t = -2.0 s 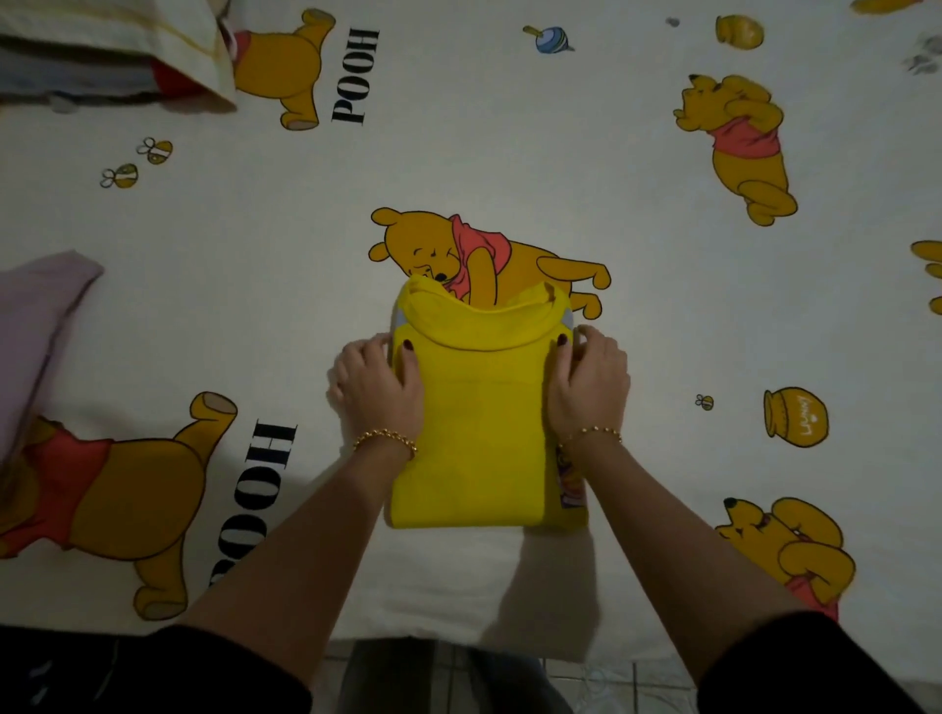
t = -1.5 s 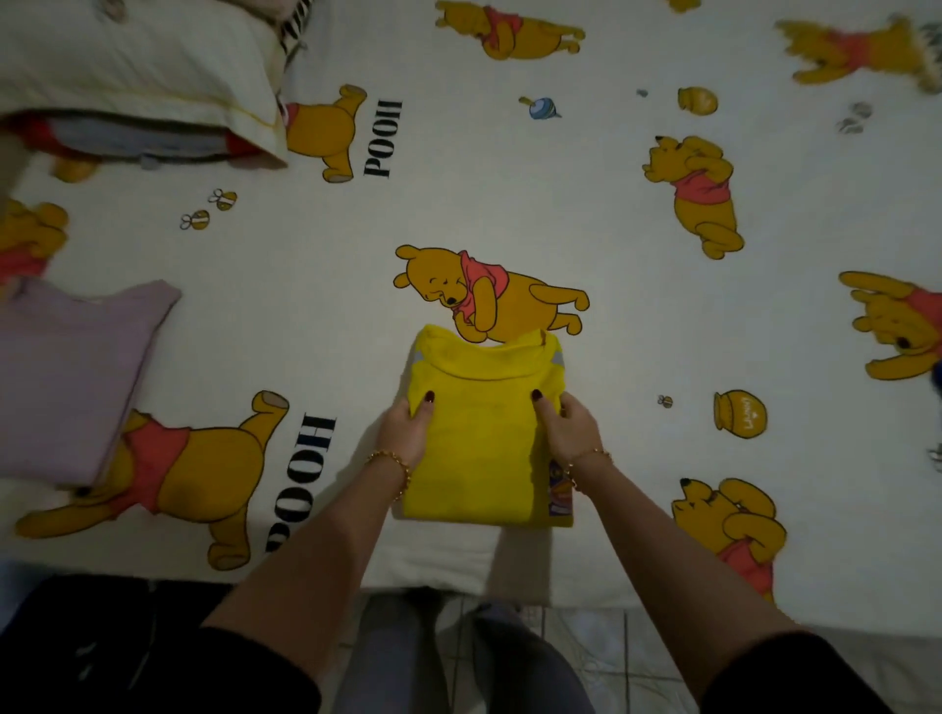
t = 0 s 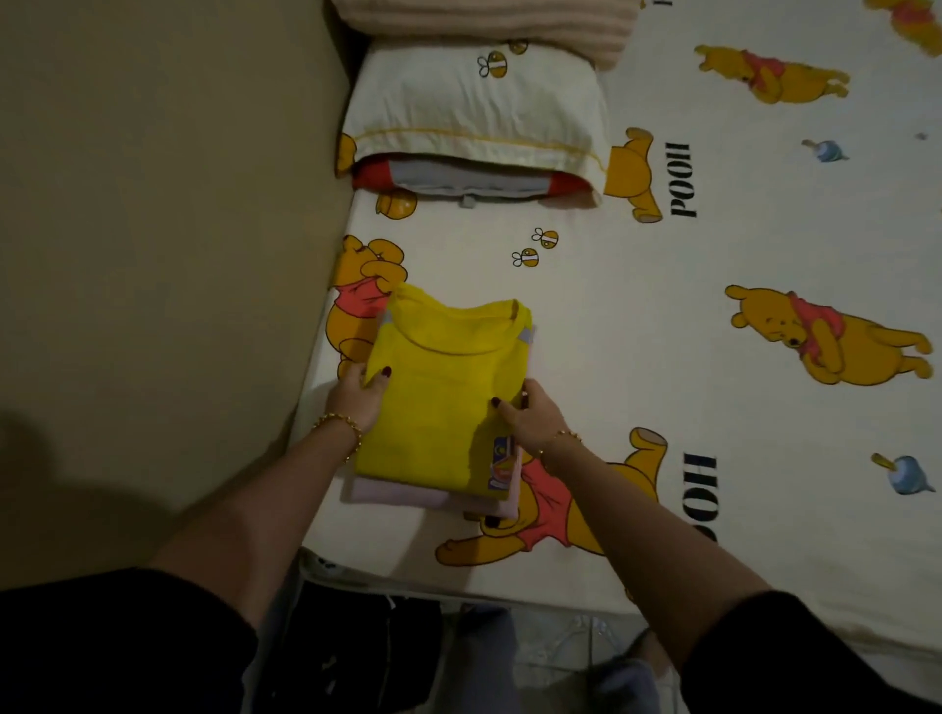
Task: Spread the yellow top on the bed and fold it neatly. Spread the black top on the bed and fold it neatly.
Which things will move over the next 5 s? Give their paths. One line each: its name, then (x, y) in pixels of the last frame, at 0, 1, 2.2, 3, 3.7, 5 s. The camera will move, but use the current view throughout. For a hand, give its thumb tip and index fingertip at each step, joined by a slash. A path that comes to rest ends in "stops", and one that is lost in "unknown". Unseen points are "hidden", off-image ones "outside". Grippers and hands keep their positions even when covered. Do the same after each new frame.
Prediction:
yellow top: (443, 397) (441, 410) (433, 423) (433, 423) hidden hidden
left hand: (387, 370)/(379, 368) (373, 460)/(373, 475) (419, 402)/(389, 365) outside outside outside
right hand: (494, 397)/(506, 391) (498, 490)/(499, 501) (461, 409)/(499, 372) outside outside outside

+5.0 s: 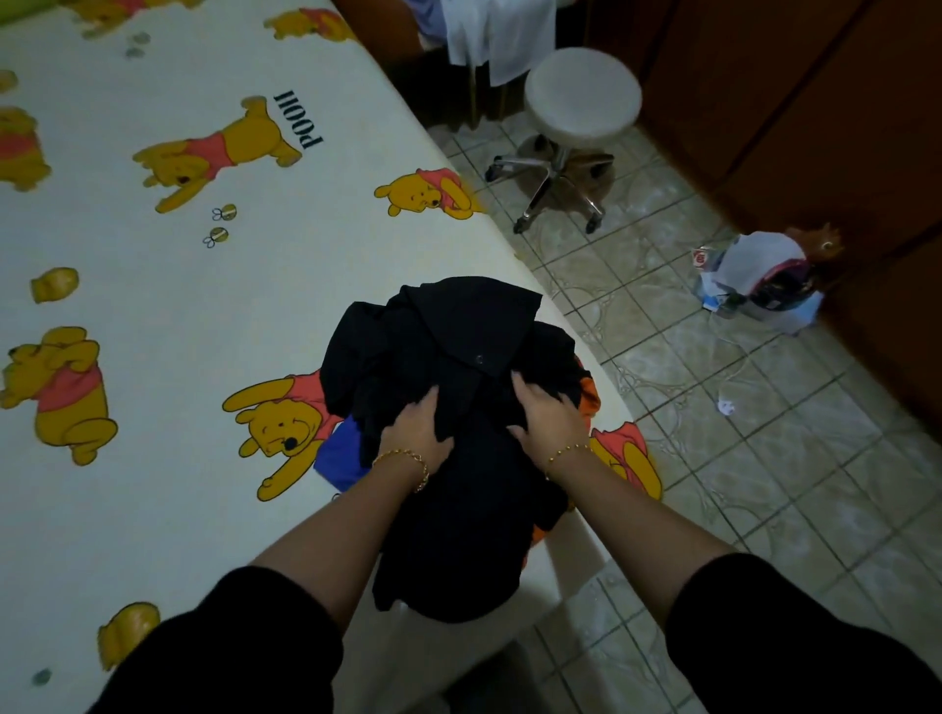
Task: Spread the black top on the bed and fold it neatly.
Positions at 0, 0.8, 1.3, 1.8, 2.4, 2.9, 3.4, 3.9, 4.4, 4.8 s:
black long-sleeved top: (459, 412) (323, 386) outside outside outside hidden hidden hidden outside outside
left hand: (450, 434)/(433, 383) outside unknown
right hand: (511, 422)/(515, 366) outside/(64, 288) unknown

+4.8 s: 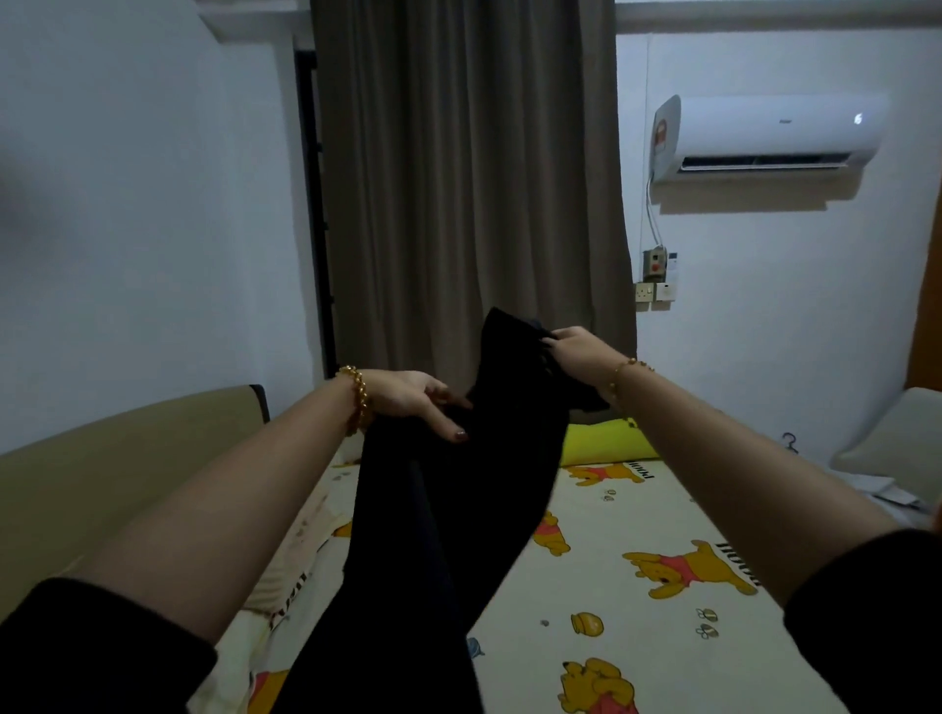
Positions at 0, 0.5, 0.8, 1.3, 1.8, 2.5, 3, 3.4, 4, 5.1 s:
black long-sleeved top: (449, 501) (485, 520) (500, 495) (492, 496) (498, 486) (475, 492) (473, 497) (500, 509) (519, 532) (471, 499)
left hand: (455, 432)/(465, 412) (423, 378)/(436, 385) (434, 317)/(439, 342) (449, 346)/(451, 346) (413, 324)/(434, 326) (400, 305)/(400, 316) (389, 319)/(383, 346) (501, 318)/(499, 361) (471, 338)/(484, 352) (428, 336)/(416, 375)
right hand: (540, 340)/(529, 356) (506, 376)/(491, 356) (565, 330)/(571, 343) (544, 381)/(524, 351) (579, 323)/(564, 330) (598, 300)/(585, 295) (577, 312)/(601, 346) (507, 270)/(489, 284) (527, 484)/(518, 448) (526, 385)/(514, 395)

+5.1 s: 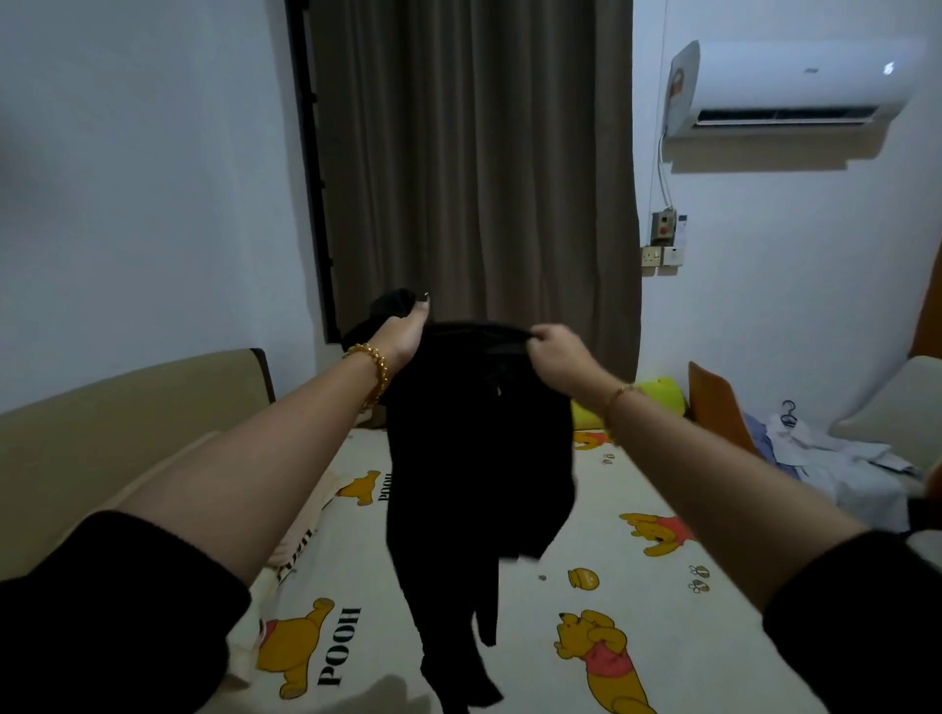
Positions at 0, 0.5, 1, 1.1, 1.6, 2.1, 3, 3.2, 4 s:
black long-sleeved top: (474, 456) (476, 498) (478, 491) (481, 494) (504, 523) (558, 528) (506, 449) (486, 470) (512, 616)
left hand: (431, 290)/(418, 333) (458, 318)/(464, 325) (433, 314)/(438, 324) (420, 311)/(424, 325) (381, 451)/(376, 465) (501, 413)/(501, 406) (407, 378)/(394, 338) (375, 387)/(379, 384) (401, 557)/(412, 561)
right hand: (531, 342)/(519, 353) (520, 314)/(498, 304) (503, 493)/(515, 494) (528, 481)/(525, 489) (540, 338)/(534, 348) (497, 327)/(488, 327) (629, 330)/(610, 336) (604, 369)/(581, 373) (583, 575)/(589, 578)

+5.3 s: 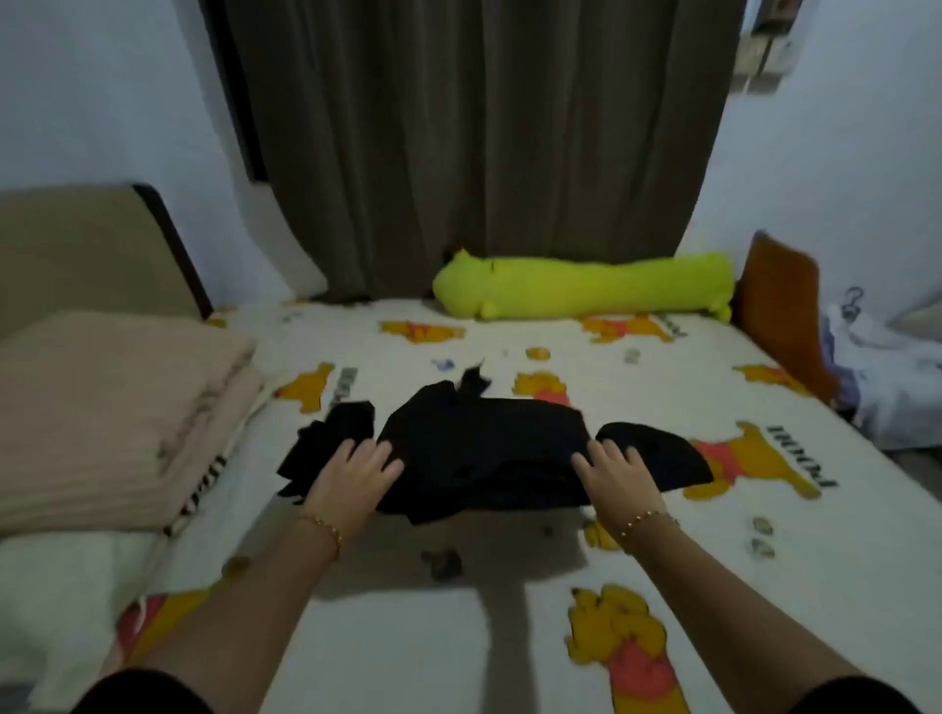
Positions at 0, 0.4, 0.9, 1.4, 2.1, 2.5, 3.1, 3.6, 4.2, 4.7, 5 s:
black long-sleeved top: (483, 449) (494, 622) (484, 631) outside outside outside outside outside outside outside outside
left hand: (354, 496)/(379, 471) outside/(407, 700) outside outside outside outside outside outside outside outside outside
right hand: (607, 507)/(588, 465) outside outside outside outside outside outside outside outside outside outside

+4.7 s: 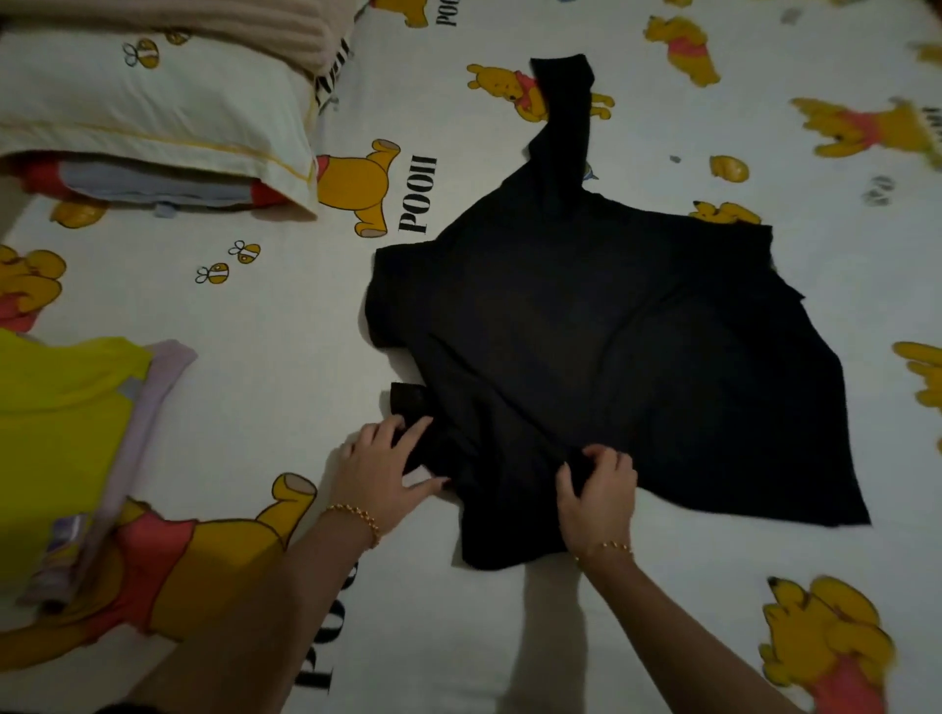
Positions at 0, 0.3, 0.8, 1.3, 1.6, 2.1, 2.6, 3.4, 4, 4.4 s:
black long-sleeved top: (611, 361) (605, 352) (613, 355) (604, 350) (597, 346) (588, 343) (612, 353) (612, 353) (595, 348) (550, 338)
left hand: (441, 473)/(418, 427) (429, 546)/(411, 548) outside (547, 693)/(527, 668) (541, 661)/(474, 641) (502, 704)/outside (506, 603)/(517, 599) (394, 340)/(400, 361) (389, 317)/(376, 323) (329, 332)/(318, 344)
right hand: (565, 467)/(583, 459) (535, 500)/(539, 501) (562, 654)/(550, 644) outside outside outside (768, 668)/(745, 645) (514, 272)/(506, 271) (434, 259)/(430, 235) (363, 263)/(356, 252)

